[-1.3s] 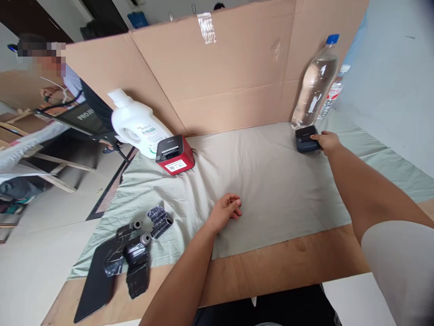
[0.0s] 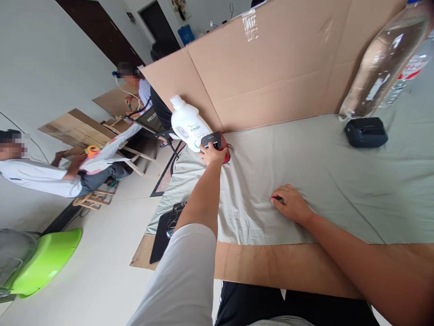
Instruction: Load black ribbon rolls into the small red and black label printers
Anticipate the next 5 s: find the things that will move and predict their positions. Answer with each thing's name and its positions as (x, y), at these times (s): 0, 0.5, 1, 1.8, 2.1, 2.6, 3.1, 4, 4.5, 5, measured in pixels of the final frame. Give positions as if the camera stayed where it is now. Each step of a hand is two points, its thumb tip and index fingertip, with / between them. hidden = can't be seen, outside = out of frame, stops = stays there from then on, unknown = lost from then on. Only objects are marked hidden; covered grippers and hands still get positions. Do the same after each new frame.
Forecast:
red and black label printer: (216, 148) (244, 163) (284, 196) stops
black ribbon roll: hidden hidden hidden hidden hidden hidden (283, 190) (284, 186) (205, 200) (201, 206)
left hand: (227, 149)/(214, 145) (245, 163)/(233, 155) (300, 222)/(290, 207) (270, 203)/(260, 180) (268, 204)/(254, 171) (264, 206)/(258, 173) (260, 196)/(252, 170) (278, 192)/(283, 180) (209, 198)/(207, 191) (184, 211)/(186, 201)
right hand: (273, 198)/(272, 202) (278, 187)/(275, 178) unknown

